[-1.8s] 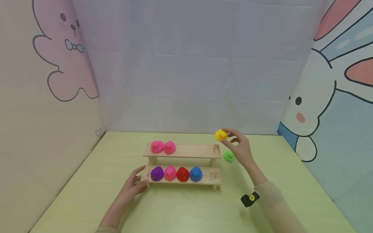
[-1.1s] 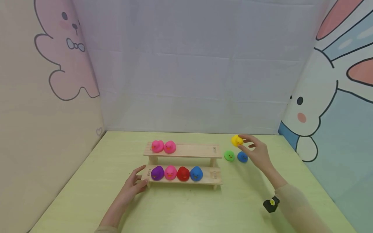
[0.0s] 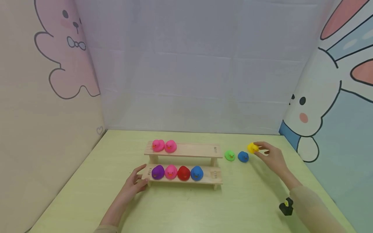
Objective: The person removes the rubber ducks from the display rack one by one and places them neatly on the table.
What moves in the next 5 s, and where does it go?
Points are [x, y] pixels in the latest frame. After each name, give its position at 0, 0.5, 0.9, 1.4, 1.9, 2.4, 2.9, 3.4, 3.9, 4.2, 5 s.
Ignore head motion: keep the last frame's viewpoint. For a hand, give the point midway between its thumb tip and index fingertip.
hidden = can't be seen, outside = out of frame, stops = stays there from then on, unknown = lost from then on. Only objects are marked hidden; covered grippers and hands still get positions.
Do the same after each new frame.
yellow rubber duck: [253, 148] [256, 152] [257, 155] [257, 158] stops
right hand: [254, 148] [258, 151] [258, 153] [259, 157] [258, 158] [259, 156] [259, 144] [247, 135] [232, 133] [221, 132] [193, 133]

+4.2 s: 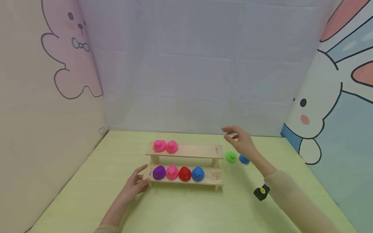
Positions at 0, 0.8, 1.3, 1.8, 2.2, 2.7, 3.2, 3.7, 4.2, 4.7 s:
right hand: [223, 133] [194, 133] [181, 133] [169, 139] [168, 143] stops

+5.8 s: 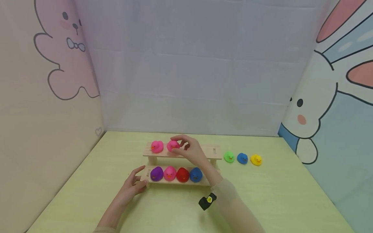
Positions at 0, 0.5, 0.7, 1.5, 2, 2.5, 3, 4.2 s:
pink rubber duck: [173, 146] [184, 148] [192, 149] [234, 154] [237, 161] [232, 169] [232, 171] [232, 173]
right hand: [170, 145] [182, 147] [191, 149] [234, 153] [236, 159] [233, 167] stops

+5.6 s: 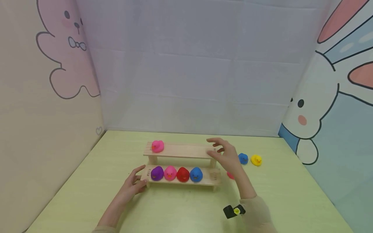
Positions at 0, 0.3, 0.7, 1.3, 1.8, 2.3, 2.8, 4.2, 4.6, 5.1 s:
right hand: [206, 146] [198, 145] [181, 145] [163, 142] [154, 140] [153, 144] [151, 145] [154, 145] stops

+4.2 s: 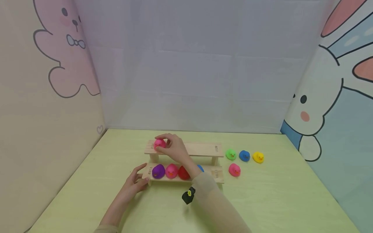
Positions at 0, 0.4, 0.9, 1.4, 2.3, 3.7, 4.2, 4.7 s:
pink rubber duck: [160, 144] [160, 144] [160, 144] [166, 148] [185, 157] [233, 167] [242, 165] [247, 164]
right hand: [155, 144] [155, 144] [156, 142] [162, 147] [184, 158] [231, 167] [242, 166] [248, 165]

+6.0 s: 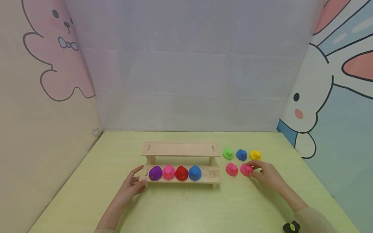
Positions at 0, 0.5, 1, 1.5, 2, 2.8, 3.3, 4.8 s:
right hand: [246, 169] [247, 169] [246, 168] [243, 160] [233, 157] [206, 165] [195, 168] [191, 174]

